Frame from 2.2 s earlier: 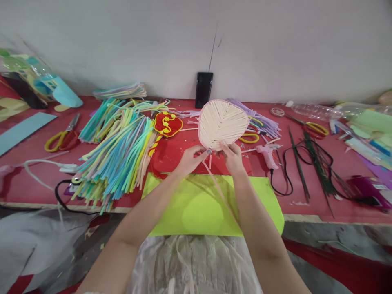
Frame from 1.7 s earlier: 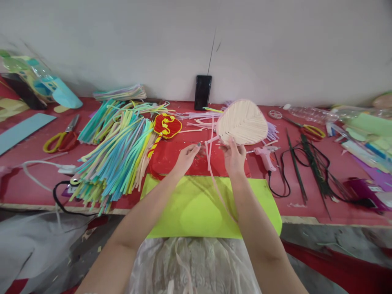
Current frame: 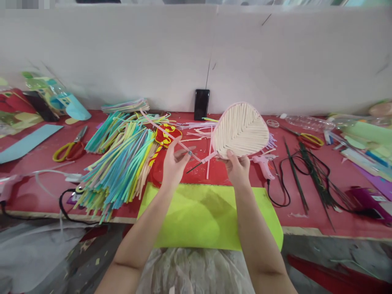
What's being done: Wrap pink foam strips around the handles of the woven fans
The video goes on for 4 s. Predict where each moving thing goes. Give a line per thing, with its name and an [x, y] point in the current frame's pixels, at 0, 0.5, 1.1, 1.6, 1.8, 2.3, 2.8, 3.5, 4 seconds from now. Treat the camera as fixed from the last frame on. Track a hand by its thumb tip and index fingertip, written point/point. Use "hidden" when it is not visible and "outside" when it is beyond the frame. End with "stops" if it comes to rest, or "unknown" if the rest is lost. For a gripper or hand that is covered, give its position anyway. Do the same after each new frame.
cream woven fan with pink rim: [239, 131] [241, 131] [248, 134] [250, 136] [248, 137] [246, 136] [247, 142] [246, 143] [250, 143]
long pink strip: [175, 140] [154, 130] [218, 202] [211, 194] [213, 189] [211, 188] [211, 189] [200, 182] [205, 186]
left hand: [191, 152]/[182, 136] [193, 150]/[191, 143] [209, 166]/[213, 164] [212, 168]/[214, 166] [214, 167]/[210, 163] [215, 168]/[205, 146] [213, 170]/[209, 150] [213, 165]/[211, 168] [214, 169]/[213, 170]
right hand: [228, 151]/[227, 148] [226, 150]/[224, 146] [230, 149]/[226, 146] [236, 147]/[235, 142] [236, 147]/[233, 145] [233, 148]/[231, 144] [234, 149]/[237, 143] stops

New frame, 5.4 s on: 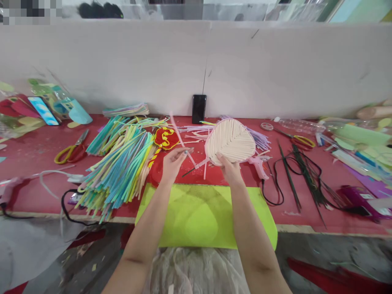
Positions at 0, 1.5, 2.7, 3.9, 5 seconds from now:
cream woven fan with pink rim: [230, 141] [234, 141] [244, 145] [242, 144] [232, 142]
long pink strip: [182, 142] [155, 149] [185, 186] [188, 173] [180, 141]
left hand: [188, 153]/[189, 150] [186, 152]/[185, 150] [201, 166]/[207, 165] [196, 161]/[198, 157] [189, 157]/[190, 153]
right hand: [218, 155]/[219, 146] [220, 153]/[226, 143] [233, 148]/[236, 143] [232, 148]/[234, 144] [221, 155]/[221, 152]

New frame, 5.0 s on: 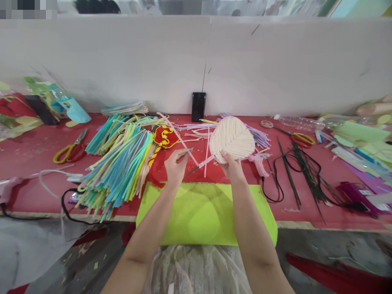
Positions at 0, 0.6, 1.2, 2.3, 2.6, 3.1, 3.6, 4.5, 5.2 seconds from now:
cream woven fan with pink rim: [232, 140] [234, 139] [244, 140] [245, 140] [245, 140] [244, 139] [241, 140] [232, 140] [236, 139]
long pink strip: [180, 139] [162, 144] [185, 183] [194, 178] [192, 179] [196, 180] [192, 180] [182, 145] [165, 137]
left hand: [189, 155]/[189, 151] [187, 153]/[180, 149] [198, 161]/[200, 160] [201, 163]/[197, 153] [201, 162]/[195, 158] [204, 162]/[201, 161] [204, 162]/[198, 162] [192, 158]/[195, 155] [191, 154]/[184, 151]
right hand: [221, 152]/[221, 150] [220, 151]/[222, 142] [229, 147]/[234, 140] [231, 146]/[235, 141] [231, 147]/[233, 142] [231, 147]/[233, 142] [230, 147]/[230, 143] [224, 152]/[223, 149] [221, 150]/[225, 140]

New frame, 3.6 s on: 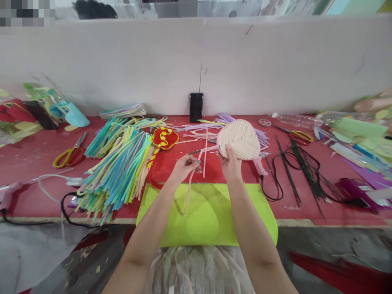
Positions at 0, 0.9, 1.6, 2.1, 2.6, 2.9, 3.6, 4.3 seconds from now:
cream woven fan with pink rim: [238, 140] [229, 139] [233, 138] [234, 138] [235, 138] [230, 137] [234, 136] [244, 136]
long pink strip: [190, 180] [179, 146] [162, 138] [173, 146] [171, 150] [170, 142] [170, 147] [201, 192]
left hand: [201, 163]/[196, 163] [190, 159]/[192, 156] [188, 155]/[182, 152] [189, 157]/[187, 155] [190, 157]/[188, 155] [191, 156]/[188, 156] [191, 157]/[189, 156] [200, 166]/[202, 164]
right hand: [227, 147]/[228, 143] [221, 152]/[221, 149] [218, 150]/[222, 140] [218, 150]/[222, 140] [219, 149]/[225, 138] [220, 149]/[220, 145] [220, 148]/[221, 145] [229, 146]/[232, 142]

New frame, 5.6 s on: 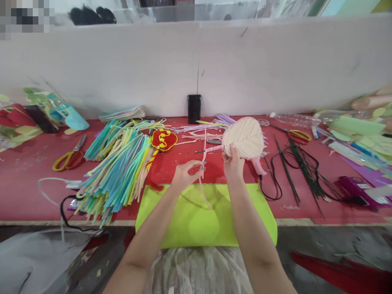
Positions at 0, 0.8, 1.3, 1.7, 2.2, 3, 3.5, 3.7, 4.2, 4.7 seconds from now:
cream woven fan with pink rim: [243, 138] [232, 136] [234, 134] [237, 134] [245, 134] [247, 135] [247, 137] [244, 137] [237, 135] [238, 134]
long pink strip: [201, 180] [191, 170] [188, 161] [192, 162] [198, 162] [203, 163] [203, 162] [203, 162] [199, 163] [193, 160]
left hand: [201, 170]/[203, 164] [195, 162]/[196, 160] [190, 162]/[190, 160] [190, 161]/[189, 159] [195, 166]/[196, 164] [204, 169]/[200, 167] [203, 166]/[197, 165] [203, 164]/[198, 162] [198, 163]/[197, 162] [188, 159]/[187, 155]
right hand: [232, 146]/[233, 142] [225, 148]/[224, 145] [222, 151]/[224, 146] [223, 150]/[227, 141] [227, 148]/[230, 142] [231, 147]/[235, 140] [232, 146]/[235, 141] [231, 146]/[232, 143] [227, 147]/[227, 145] [223, 149]/[225, 143]

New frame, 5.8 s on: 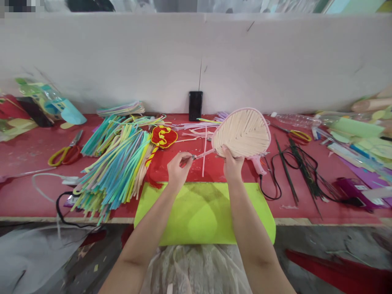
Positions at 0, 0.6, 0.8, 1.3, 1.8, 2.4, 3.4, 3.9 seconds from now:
left hand: [191, 159]/[191, 157] [198, 161]/[196, 159] [198, 159]/[195, 158] [197, 157]/[193, 156] [193, 156]/[185, 156] [200, 161]/[192, 159] [193, 159]/[193, 160] [191, 159]/[192, 159]
right hand: [224, 147]/[228, 140] [232, 145]/[234, 141] [232, 145]/[232, 142] [232, 145]/[232, 142] [230, 145]/[232, 141] [233, 145]/[233, 142] [226, 147]/[228, 143] [225, 148]/[228, 139]

